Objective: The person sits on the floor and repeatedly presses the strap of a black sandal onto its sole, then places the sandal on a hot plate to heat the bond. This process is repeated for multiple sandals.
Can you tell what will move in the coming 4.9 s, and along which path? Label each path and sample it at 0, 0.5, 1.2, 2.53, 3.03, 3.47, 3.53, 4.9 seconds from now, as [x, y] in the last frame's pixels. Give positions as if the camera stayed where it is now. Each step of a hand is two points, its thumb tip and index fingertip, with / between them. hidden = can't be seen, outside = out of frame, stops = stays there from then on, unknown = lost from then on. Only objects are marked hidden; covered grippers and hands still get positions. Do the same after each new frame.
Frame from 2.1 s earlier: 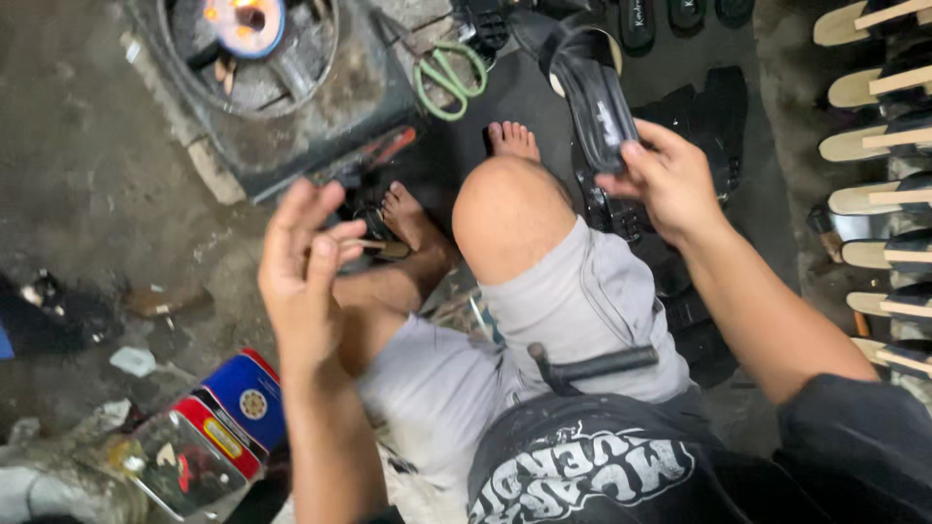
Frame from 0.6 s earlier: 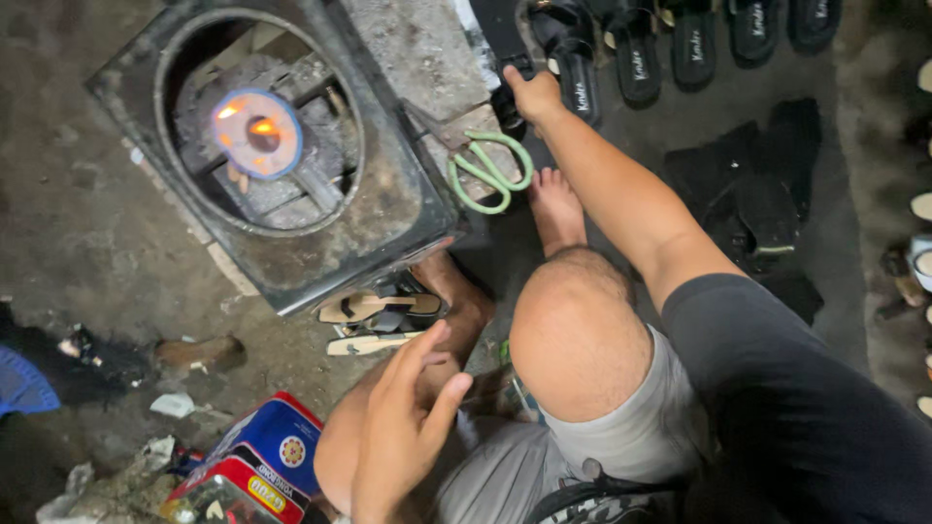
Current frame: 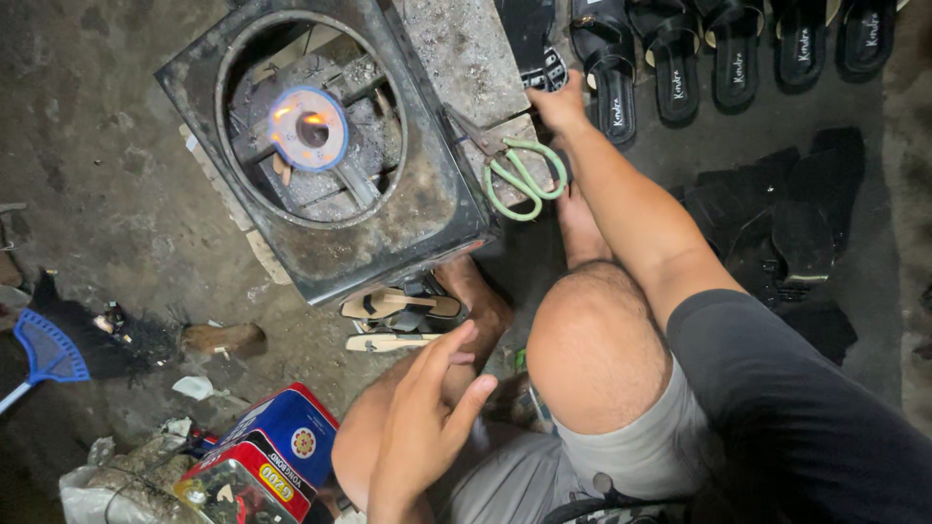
stack of black soles: [530, 39] [676, 142] outside [340, 232] stops
single black sole: hidden hidden [619, 226] [619, 226] [645, 206] outside outside [256, 130]
left hand: [491, 382]/[469, 325] [466, 445]/[441, 386] outside [294, 275]/[248, 259] [432, 371]/[388, 330] outside outside/[622, 522] [309, 290]/[178, 251]
right hand: [519, 89]/[554, 66] [673, 183]/[710, 115] outside unknown

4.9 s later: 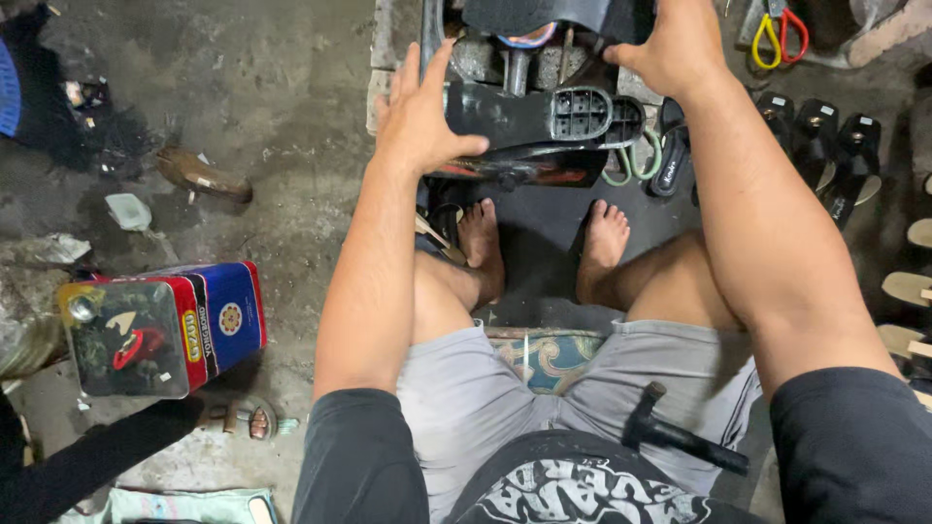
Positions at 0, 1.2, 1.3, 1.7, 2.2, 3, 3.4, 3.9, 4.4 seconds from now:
single black sole: [561, 15] [471, 30] [461, 30] [536, 216] [566, 327] [558, 316] stops
black sandal upper with tan underside: hidden hidden hidden hidden [370, 230] [370, 230] [373, 234] [374, 247] [379, 255]
left hand: [471, 146]/[439, 42] [447, 91]/[416, 60] [441, 93]/[409, 62] [490, 232]/[484, 158] [389, 276]/[361, 282] [408, 259]/[400, 253] [426, 218]/[419, 212] [393, 225]/[385, 228] [400, 304]/[377, 295]

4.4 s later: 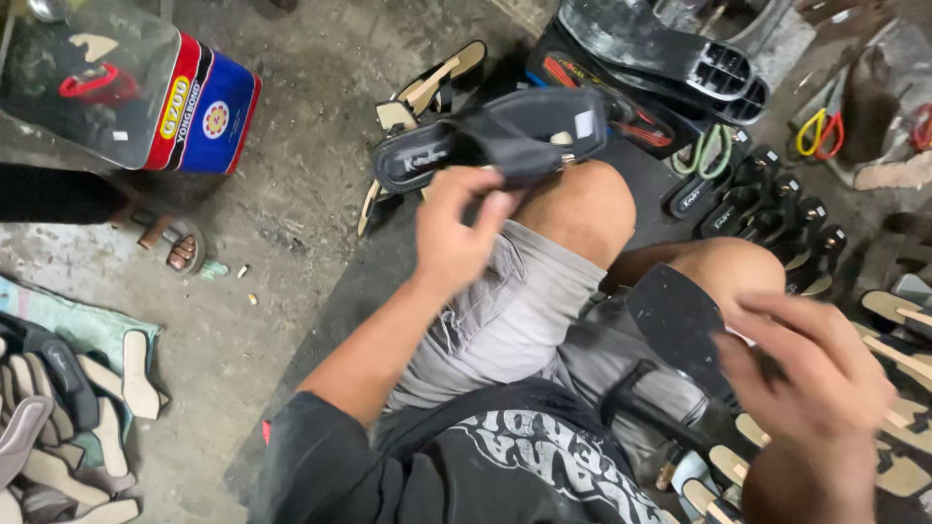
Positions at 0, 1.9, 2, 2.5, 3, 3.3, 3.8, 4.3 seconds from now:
single black sole: [687, 332] [687, 332] [687, 332] [687, 332] [693, 386] [742, 499] [626, 472] [628, 455]
black sandal upper with tan underside: [492, 141] hidden [800, 27] [645, 270] [572, 369] [568, 378] [596, 401] [588, 390]
left hand: [504, 202]/[491, 180] [729, 155]/[715, 82] [718, 86]/[685, 4] [665, 188]/[681, 152] [588, 319]/[594, 264] [578, 341]/[588, 286] [573, 382]/[617, 347] [573, 384]/[621, 350]

